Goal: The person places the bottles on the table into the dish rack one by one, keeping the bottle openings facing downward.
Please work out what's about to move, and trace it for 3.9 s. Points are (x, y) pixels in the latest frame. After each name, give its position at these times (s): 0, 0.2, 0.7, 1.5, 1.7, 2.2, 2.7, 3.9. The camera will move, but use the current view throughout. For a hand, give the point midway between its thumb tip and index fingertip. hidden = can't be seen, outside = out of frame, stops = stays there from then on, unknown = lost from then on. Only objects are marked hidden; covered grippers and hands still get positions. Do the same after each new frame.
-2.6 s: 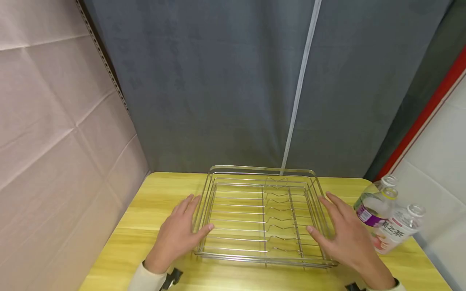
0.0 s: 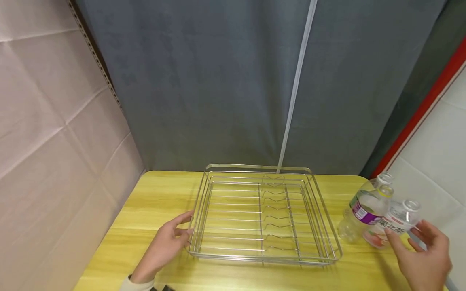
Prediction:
plastic bottle with pink and white label: (390, 226) (390, 226) (390, 224) (397, 225) (399, 223) (404, 220) (412, 221) (325, 204)
left hand: (193, 222) (193, 222) (192, 223) (193, 223) (192, 222) (189, 219) (188, 218) (221, 212)
right hand: (413, 227) (411, 224) (403, 221) (413, 223) (413, 221) (416, 217) (424, 216) (324, 206)

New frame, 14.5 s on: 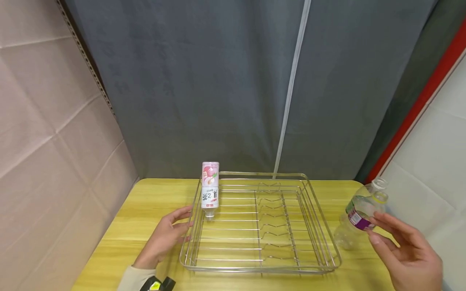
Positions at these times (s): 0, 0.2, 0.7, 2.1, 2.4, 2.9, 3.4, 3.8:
clear plastic bottle with purple label: (360, 221) (360, 221) (360, 221) (361, 219) (359, 218) (348, 208) (327, 205) (306, 207)
left hand: (190, 216) (190, 217) (190, 216) (190, 216) (189, 217) (186, 213) (189, 205) (205, 201)
right hand: (381, 227) (396, 231) (384, 227) (363, 224) (366, 221) (356, 210) (334, 210) (312, 211)

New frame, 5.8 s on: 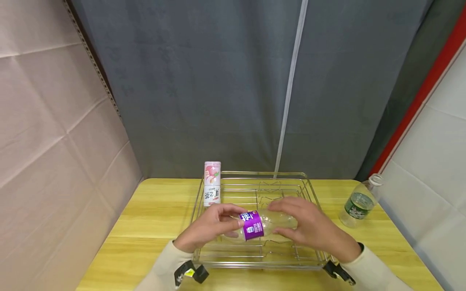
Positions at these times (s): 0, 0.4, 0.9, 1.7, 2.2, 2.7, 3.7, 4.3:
clear plastic bottle with purple label: (258, 224) (246, 208) (239, 195) (254, 206) (254, 203) (253, 195) (237, 178) (231, 178)
left hand: (246, 220) (231, 209) (224, 201) (238, 213) (238, 210) (228, 208) (191, 203) (193, 211)
right hand: (271, 223) (277, 205) (273, 191) (266, 192) (264, 188) (261, 182) (240, 164) (233, 166)

